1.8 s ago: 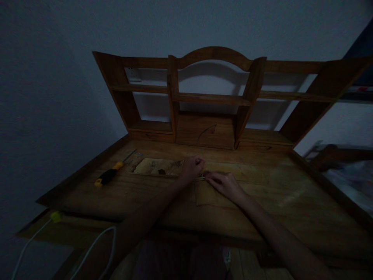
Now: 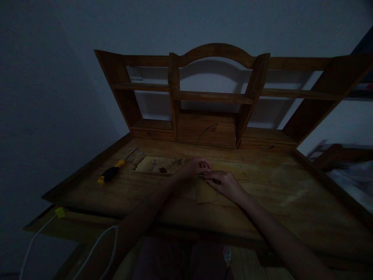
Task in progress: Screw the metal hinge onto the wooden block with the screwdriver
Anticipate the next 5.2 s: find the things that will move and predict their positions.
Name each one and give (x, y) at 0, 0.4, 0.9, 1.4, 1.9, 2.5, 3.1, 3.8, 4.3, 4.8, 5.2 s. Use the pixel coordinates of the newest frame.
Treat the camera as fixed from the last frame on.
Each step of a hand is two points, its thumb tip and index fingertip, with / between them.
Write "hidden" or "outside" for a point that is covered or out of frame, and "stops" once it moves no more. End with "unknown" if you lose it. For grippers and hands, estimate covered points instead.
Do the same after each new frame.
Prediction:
left hand: (210, 171)/(210, 169) (211, 167)/(210, 169) (210, 163)/(209, 165) (205, 158)/(204, 160) (205, 157)/(204, 160) (204, 157)/(204, 160) (204, 157)/(204, 161) (208, 168)/(210, 167) (205, 174)/(210, 168) (205, 174)/(211, 169) (206, 171)/(211, 167)

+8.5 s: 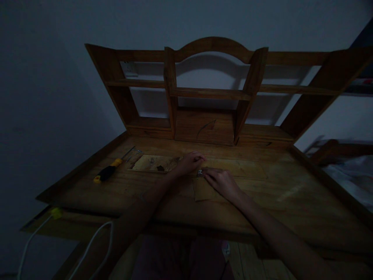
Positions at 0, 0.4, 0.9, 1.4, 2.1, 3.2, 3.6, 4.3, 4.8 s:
left hand: (203, 160)/(206, 161) (203, 159)/(206, 161) (203, 160)/(206, 161) (203, 160)/(206, 161) (202, 159)/(205, 160) (129, 158)/(132, 154) (134, 151)/(132, 149) (198, 165)/(199, 162) (201, 169)/(202, 165)

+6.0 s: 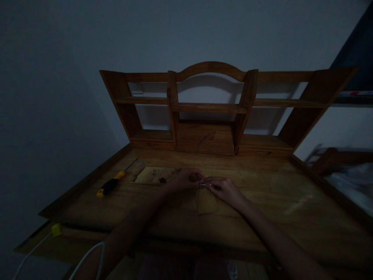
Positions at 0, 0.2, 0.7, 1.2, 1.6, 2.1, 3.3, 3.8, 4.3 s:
yellow and black screwdriver: (115, 180) (115, 180) (115, 180) (115, 180) (115, 180) (115, 180) (115, 180) (112, 165) (108, 150)
left hand: (202, 183)/(205, 180) (202, 183)/(205, 179) (203, 182)/(203, 179) (202, 182)/(205, 180) (204, 182)/(204, 180) (204, 183)/(203, 178) (196, 182)/(201, 171) unknown
right hand: (208, 187)/(202, 185) (208, 187)/(201, 185) (209, 187)/(202, 186) (209, 186)/(202, 185) (209, 186)/(202, 186) (209, 187)/(202, 185) (217, 176)/(211, 171) (216, 175)/(211, 173) (206, 160)/(201, 156)

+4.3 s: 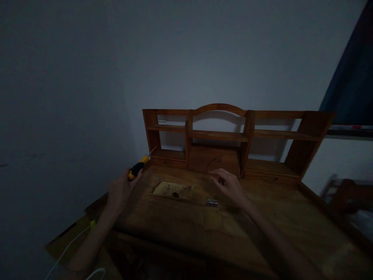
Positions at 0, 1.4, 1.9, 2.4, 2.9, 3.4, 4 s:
yellow and black screwdriver: (141, 164) (229, 185) (233, 184) (229, 185) (226, 147) (214, 164) (213, 167)
right hand: (213, 179)/(209, 175) (234, 193)/(227, 181) (236, 196)/(232, 183) (231, 193)/(228, 182) (220, 151)/(226, 143) (210, 170)/(213, 163) (207, 170)/(209, 160)

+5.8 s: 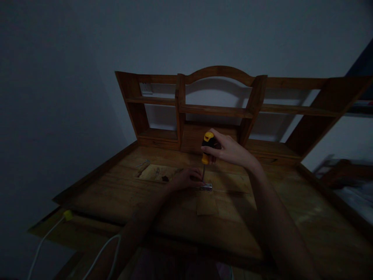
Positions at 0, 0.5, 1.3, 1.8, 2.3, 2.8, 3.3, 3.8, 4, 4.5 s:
right hand: (203, 149)/(207, 144) (203, 147)/(198, 134) (204, 143)/(199, 131) (207, 139)/(201, 130) (210, 138)/(202, 130) (208, 140)/(200, 131) (213, 140)/(200, 129) (212, 140)/(202, 129) (212, 140)/(202, 129) (211, 143)/(204, 126)

